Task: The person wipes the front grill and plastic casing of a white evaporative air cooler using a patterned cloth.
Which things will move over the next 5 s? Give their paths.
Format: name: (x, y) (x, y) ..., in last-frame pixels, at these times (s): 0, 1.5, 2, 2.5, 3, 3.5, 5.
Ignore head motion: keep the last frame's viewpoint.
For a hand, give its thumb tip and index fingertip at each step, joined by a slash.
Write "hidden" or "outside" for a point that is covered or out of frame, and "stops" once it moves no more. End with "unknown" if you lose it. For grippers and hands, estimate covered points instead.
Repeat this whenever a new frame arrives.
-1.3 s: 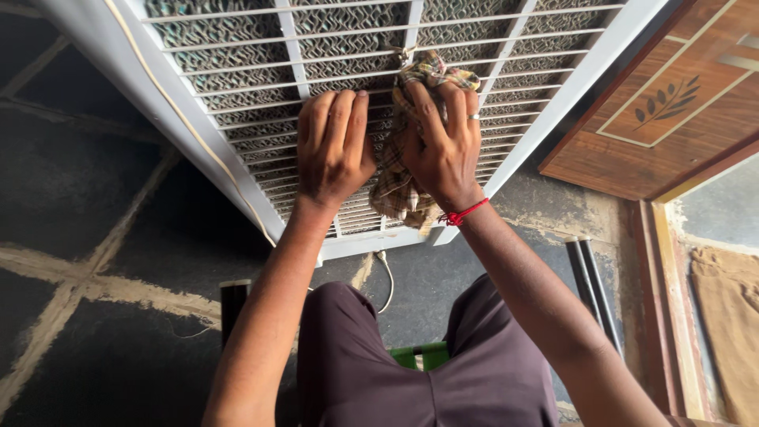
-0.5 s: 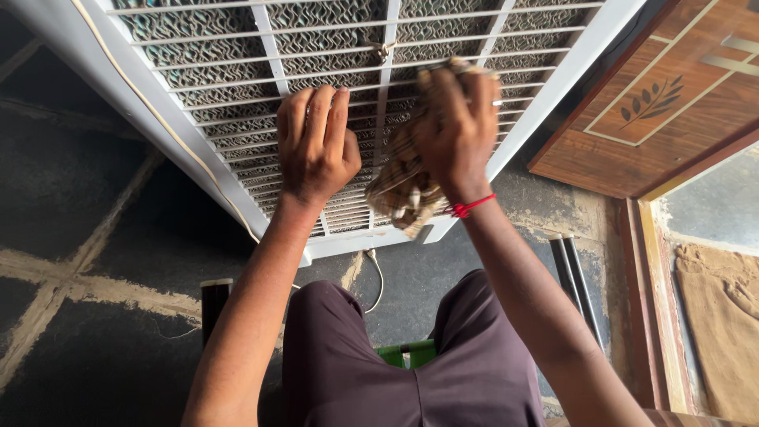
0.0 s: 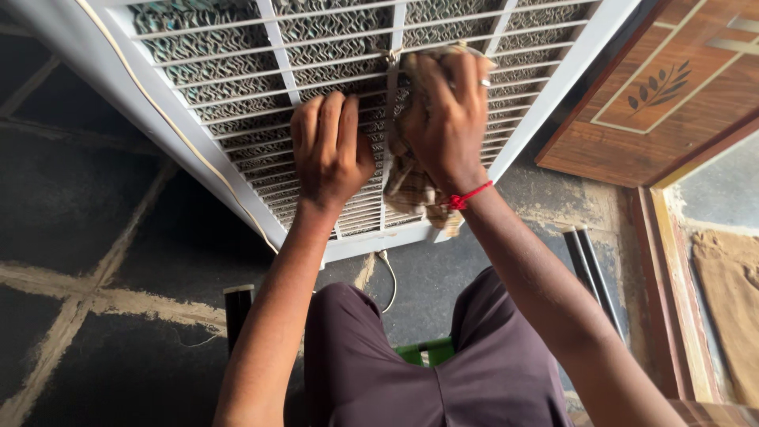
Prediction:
plaid cleaning cloth: (422, 130) (435, 113) (452, 115) (417, 148) (422, 68) (409, 81) (547, 18)
left hand: (353, 122)/(349, 93) (352, 128)/(352, 100) (353, 133)/(354, 103) (353, 135)/(352, 101) (360, 142)/(348, 105) (371, 141)/(356, 96) outside
right hand: (422, 82)/(421, 58) (431, 116)/(435, 77) (446, 127)/(455, 90) (402, 159)/(388, 133) (423, 59)/(474, 22) (383, 138)/(383, 93) (562, 97)/(597, 68)

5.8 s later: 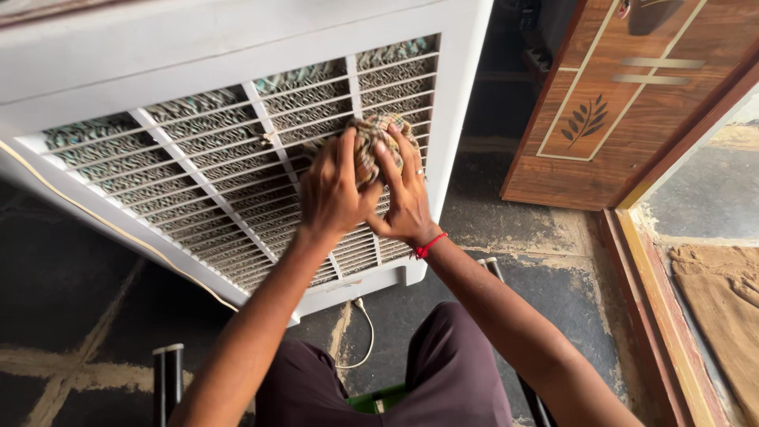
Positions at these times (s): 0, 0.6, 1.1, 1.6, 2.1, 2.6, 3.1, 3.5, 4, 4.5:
plaid cleaning cloth: (370, 148) (418, 80) (388, 158) (410, 104) (395, 113) (326, 110) (319, 146) (306, 150) (312, 145) (287, 161)
left hand: (370, 175)/(354, 131) (278, 160)/(261, 125) (274, 189)/(267, 157) (273, 192)/(263, 158) (275, 194)/(264, 158) (278, 195)/(263, 162) (276, 198)/(262, 156) (279, 196)/(269, 161) (274, 200)/(264, 162) (291, 209)/(256, 192)
right hand: (361, 201)/(381, 145) (387, 110)/(419, 77) (389, 170)/(399, 156) (405, 106)/(433, 85) (381, 133)/(398, 120) (320, 142)/(329, 104) (315, 175)/(323, 144) (306, 179)/(304, 144) (326, 176)/(321, 129) (310, 197)/(298, 146)

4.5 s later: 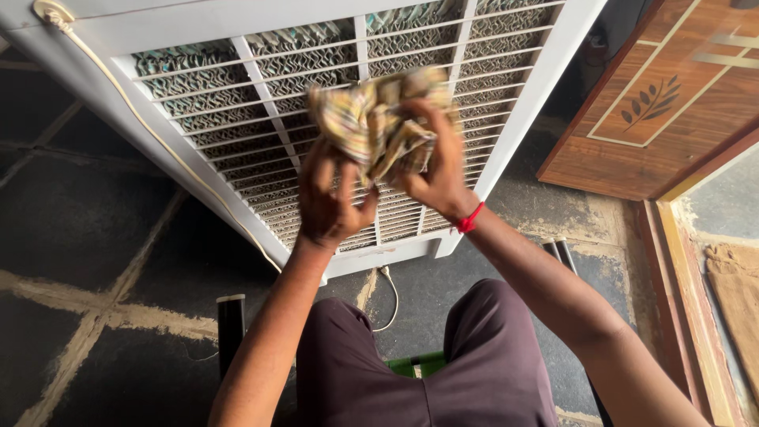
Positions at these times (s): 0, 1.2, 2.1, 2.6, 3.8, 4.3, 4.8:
plaid cleaning cloth: (382, 121) (287, 125) (279, 123) (272, 123) (228, 116) (224, 118) (221, 125)
left hand: (376, 172)/(354, 149) (312, 153)/(301, 117) (312, 156)/(297, 121) (297, 152)/(281, 106) (272, 125)/(240, 84) (266, 123)/(226, 80) (269, 145)/(226, 108)
right hand: (395, 162)/(397, 105) (455, 112)/(447, 108) (436, 136)/(433, 100) stops

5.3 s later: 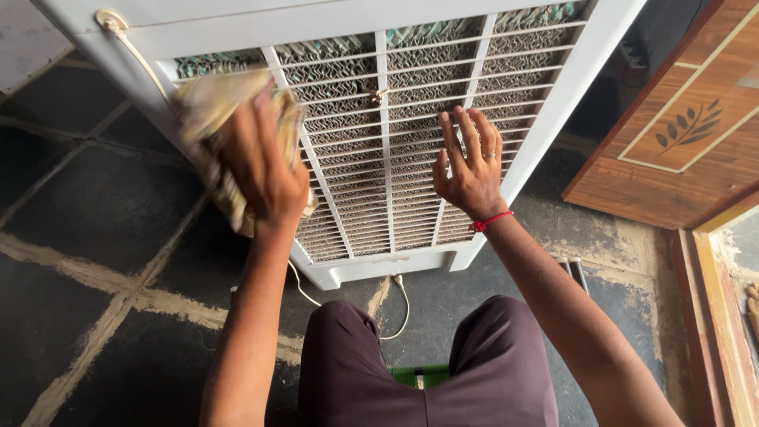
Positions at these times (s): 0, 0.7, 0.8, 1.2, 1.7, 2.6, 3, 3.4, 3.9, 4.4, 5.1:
plaid cleaning cloth: (237, 133) (259, 137) (262, 141) (258, 148) (247, 148) (330, 147) (284, 152) (357, 143) (300, 149) (293, 170) (329, 184)
left hand: (286, 130)/(259, 98) (299, 152)/(285, 111) (300, 157)/(293, 115) (296, 160)/(280, 120) (279, 168)/(257, 128) (355, 165)/(357, 133) (288, 147)/(269, 120) (371, 136)/(374, 108) (318, 141)/(319, 116) (278, 159)/(278, 136) (307, 159)/(307, 134)

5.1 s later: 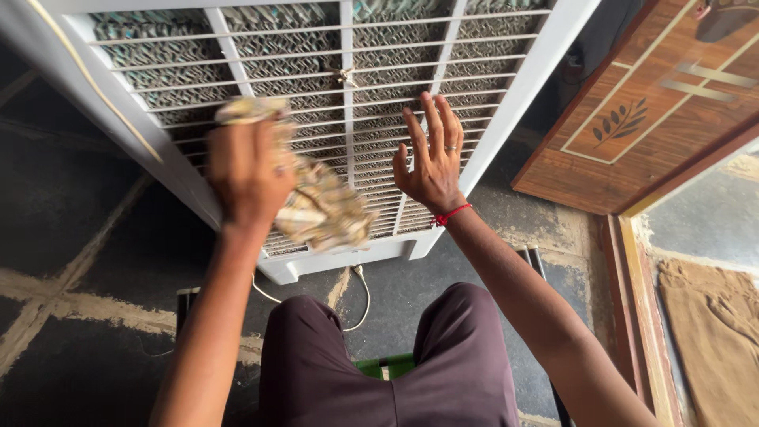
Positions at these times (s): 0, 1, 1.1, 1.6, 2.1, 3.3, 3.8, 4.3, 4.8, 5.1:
plaid cleaning cloth: (294, 176) (281, 136) (267, 134) (378, 122) (352, 138) (366, 98) (413, 81) (428, 100) (391, 115) (405, 120)
left hand: (268, 147)/(267, 120) (272, 157)/(255, 131) (272, 157)/(239, 129) (268, 161)/(244, 131) (272, 166)/(259, 134) (270, 171)/(259, 137) stops
right hand: (406, 144)/(408, 109) (277, 164)/(285, 111) (257, 165)/(253, 106) (376, 133)/(387, 108) (342, 158)/(350, 126) (328, 108)/(355, 71) (381, 75)/(392, 52) (418, 80)/(418, 67) (386, 99)/(397, 72) (390, 118)/(394, 99)

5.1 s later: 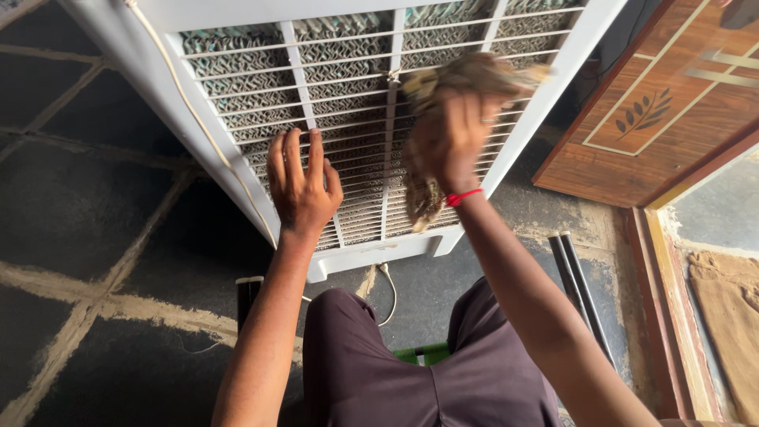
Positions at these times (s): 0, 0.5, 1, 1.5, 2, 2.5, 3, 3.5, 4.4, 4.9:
plaid cleaning cloth: (448, 113) (401, 131) (407, 120) (366, 131) (404, 188) (388, 193) (393, 166) (390, 162) (390, 176) (429, 157)
left hand: (322, 161)/(314, 131) (319, 161)/(313, 128) (320, 164)/(313, 128) (319, 165)/(313, 135) (394, 180)/(378, 143) (375, 154)/(382, 154) (354, 178)/(354, 127) (369, 178)/(351, 128) (357, 181)/(356, 138) (350, 173)/(351, 134)
right hand: (433, 110)/(438, 92) (395, 139)/(395, 114) (385, 136)/(389, 115) (352, 144)/(347, 113) (392, 177)/(405, 140) (401, 169)/(407, 150) (405, 122)/(417, 114) (398, 126)/(399, 118) (407, 134)/(414, 125) (440, 131)/(453, 118)

